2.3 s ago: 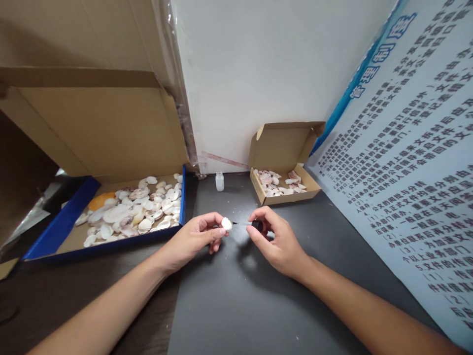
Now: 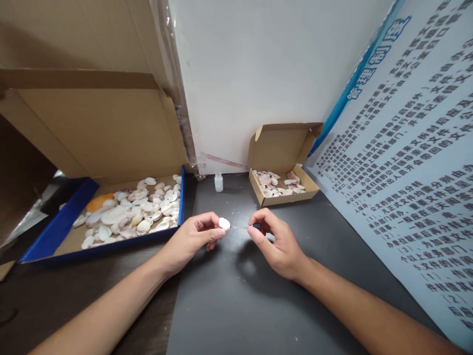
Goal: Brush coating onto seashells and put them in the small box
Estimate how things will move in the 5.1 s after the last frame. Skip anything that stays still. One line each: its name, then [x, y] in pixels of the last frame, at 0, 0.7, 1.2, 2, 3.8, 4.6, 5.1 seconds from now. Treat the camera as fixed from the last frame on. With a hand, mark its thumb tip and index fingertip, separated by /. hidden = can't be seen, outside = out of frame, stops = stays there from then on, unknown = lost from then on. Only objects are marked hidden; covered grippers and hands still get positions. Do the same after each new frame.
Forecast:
small white seashell: [224, 224] [223, 222] [223, 222] [224, 221] [266, 293] [245, 252] [234, 229]
black bottle cap with brush: [256, 227] [256, 227] [255, 227] [256, 226] [269, 221] [275, 215] [269, 213]
left hand: [229, 232]/[220, 234] [227, 229]/[218, 232] [227, 229]/[218, 231] [227, 229]/[225, 228] [276, 309]/[264, 305] outside [240, 240]/[236, 239]
right hand: [250, 230]/[251, 230] [250, 230]/[251, 230] [247, 231]/[249, 229] [248, 228]/[249, 229] [268, 208]/[267, 221] [273, 203]/[271, 214] [269, 207]/[266, 214]

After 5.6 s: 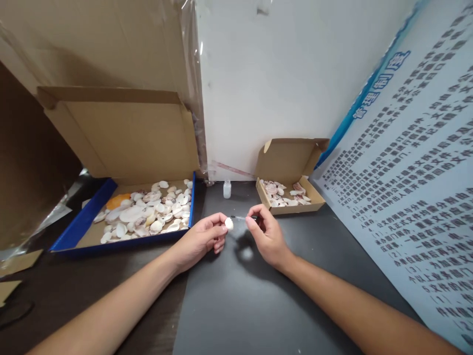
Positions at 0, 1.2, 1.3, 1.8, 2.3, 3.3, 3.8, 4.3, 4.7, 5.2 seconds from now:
small white seashell: [229, 224] [229, 226] [227, 226] [226, 226] [226, 228] [161, 206] hidden hidden hidden hidden
black bottle cap with brush: [252, 219] [254, 229] [253, 226] [254, 223] [256, 220] [258, 216] [263, 215] [269, 215] [275, 216] [264, 219]
small clear bottle: [227, 189] [227, 189] [227, 189] [227, 189] [227, 189] [227, 189] [227, 189] [236, 194] [236, 222] [238, 230]
left hand: [232, 227]/[227, 229] [232, 229]/[225, 235] [232, 230]/[225, 235] [231, 228]/[225, 234] [230, 227]/[224, 235] [175, 207]/[166, 206] [217, 194]/[213, 189] [242, 199]/[233, 203] [239, 228]/[238, 228] [244, 237]/[243, 234]
right hand: [248, 219]/[249, 222] [247, 227]/[248, 230] [247, 227]/[249, 229] [247, 223]/[249, 224] [251, 219]/[250, 219] [257, 210]/[253, 214] [260, 209]/[257, 214] unknown

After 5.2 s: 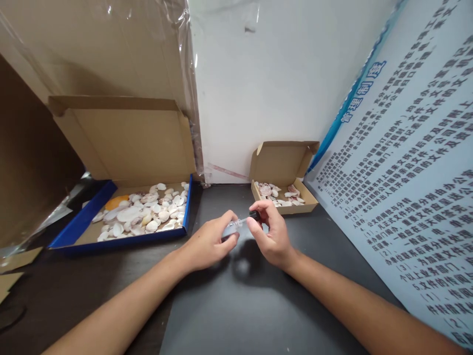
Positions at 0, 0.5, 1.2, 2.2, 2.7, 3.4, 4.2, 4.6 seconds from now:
black bottle cap with brush: [255, 217] [247, 215] [243, 218] [248, 213] [246, 215] [246, 216] [249, 218] [258, 210]
right hand: [249, 220]/[250, 214] [248, 219]/[239, 206] [248, 224]/[235, 212] [247, 216]/[242, 207] [246, 219]/[240, 209] [246, 223]/[239, 211] [248, 226]/[242, 214] [255, 216]/[251, 205]

